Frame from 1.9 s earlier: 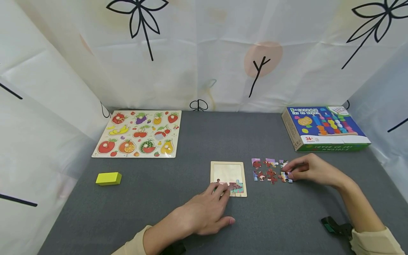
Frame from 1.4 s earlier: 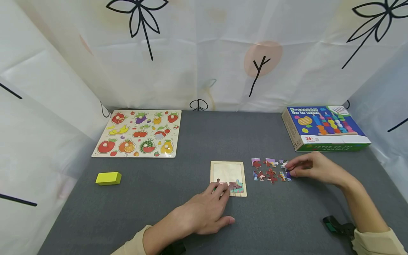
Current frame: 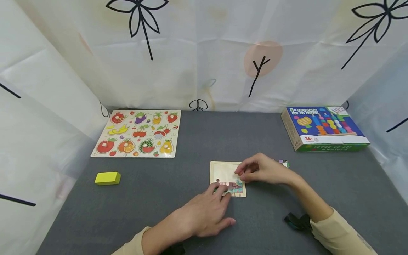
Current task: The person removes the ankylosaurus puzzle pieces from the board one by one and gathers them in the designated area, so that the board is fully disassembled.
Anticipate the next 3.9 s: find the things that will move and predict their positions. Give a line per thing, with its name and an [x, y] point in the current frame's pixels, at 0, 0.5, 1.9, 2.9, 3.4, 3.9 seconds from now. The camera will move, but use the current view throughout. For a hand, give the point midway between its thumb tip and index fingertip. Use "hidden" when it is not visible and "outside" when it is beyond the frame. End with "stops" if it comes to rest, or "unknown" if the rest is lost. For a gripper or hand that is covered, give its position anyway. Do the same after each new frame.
green and dark red jigsaw corner piece: [218, 183] [218, 183] [218, 185] [245, 182] [257, 187] [260, 190]
left hand: [233, 210] [233, 215] [237, 219] stops
right hand: [239, 178] [222, 179] [219, 180] [247, 176] [259, 182] [262, 185]

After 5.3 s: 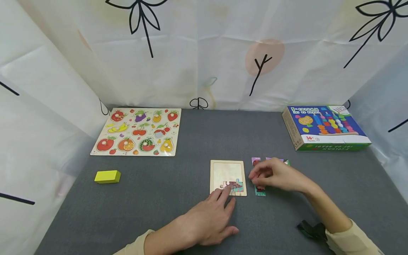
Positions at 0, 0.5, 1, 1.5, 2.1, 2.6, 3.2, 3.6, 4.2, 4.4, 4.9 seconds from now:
dark red jigsaw piece with green edge: [228, 185] [228, 185] [228, 185] [229, 187] [229, 186] [235, 185] [256, 184] [267, 187] [274, 191] stops
right hand: [253, 182] [242, 181] [229, 181] [225, 184] [226, 184] [232, 183] [256, 181] [269, 184] [274, 189] [274, 188] [271, 186]

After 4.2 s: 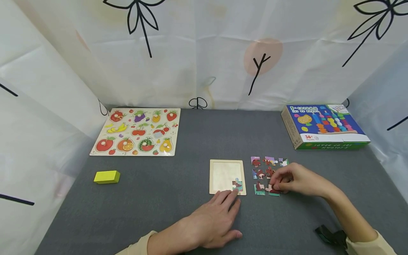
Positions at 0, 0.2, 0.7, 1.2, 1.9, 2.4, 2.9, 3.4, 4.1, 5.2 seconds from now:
teal jigsaw corner piece with red patch: [238, 185] [238, 185] [238, 185] [238, 185] [238, 185] [238, 185] [238, 185] [237, 185] [245, 184] [284, 190]
right hand: [273, 188] [273, 187] [270, 185] [260, 183] [243, 183] [239, 183] [238, 182] [238, 182] [245, 180] [286, 184]

